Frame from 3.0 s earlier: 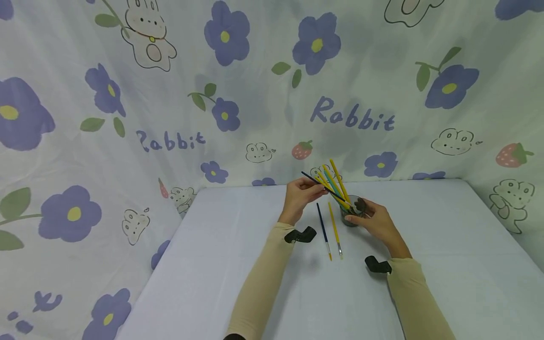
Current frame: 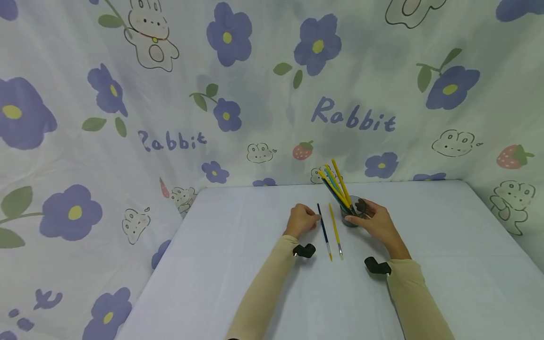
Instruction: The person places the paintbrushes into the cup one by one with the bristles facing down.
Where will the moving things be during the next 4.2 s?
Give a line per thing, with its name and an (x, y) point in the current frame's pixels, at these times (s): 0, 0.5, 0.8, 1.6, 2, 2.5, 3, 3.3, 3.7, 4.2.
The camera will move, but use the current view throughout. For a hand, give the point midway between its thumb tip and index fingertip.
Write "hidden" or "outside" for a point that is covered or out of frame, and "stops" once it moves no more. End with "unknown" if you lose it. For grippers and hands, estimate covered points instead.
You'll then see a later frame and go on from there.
dark blue paintbrush: (325, 232) (324, 232) (323, 233) (311, 233) (308, 225) (310, 214) (312, 204) (314, 199) (319, 194) (325, 194)
left hand: (310, 219) (313, 223) (312, 225) (305, 225) (297, 216) (296, 208) (297, 200) (299, 196) (304, 191) (311, 189)

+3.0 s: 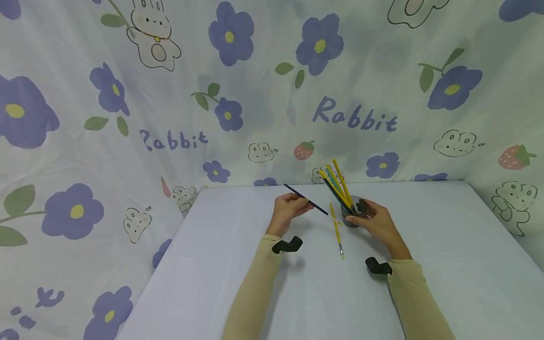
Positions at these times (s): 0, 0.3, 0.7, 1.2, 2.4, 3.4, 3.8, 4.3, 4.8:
dark blue paintbrush: (313, 204) (316, 199) (320, 194) (326, 194) (333, 194) (337, 201) stops
left hand: (298, 200) (301, 196) (305, 190) (312, 189) (323, 192) (316, 194) (311, 198) (315, 211) (324, 217)

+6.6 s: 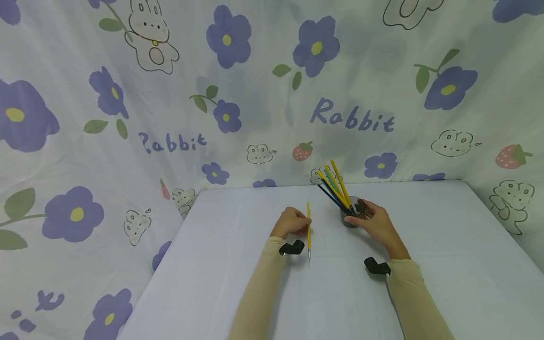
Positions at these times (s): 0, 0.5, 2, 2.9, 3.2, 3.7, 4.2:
yellow paintbrush: (309, 234) (310, 224) (316, 196) (328, 192) (331, 192) (334, 193) (336, 195)
left hand: (301, 225) (296, 214) (302, 193) (315, 188) (319, 189) (323, 190) (325, 193)

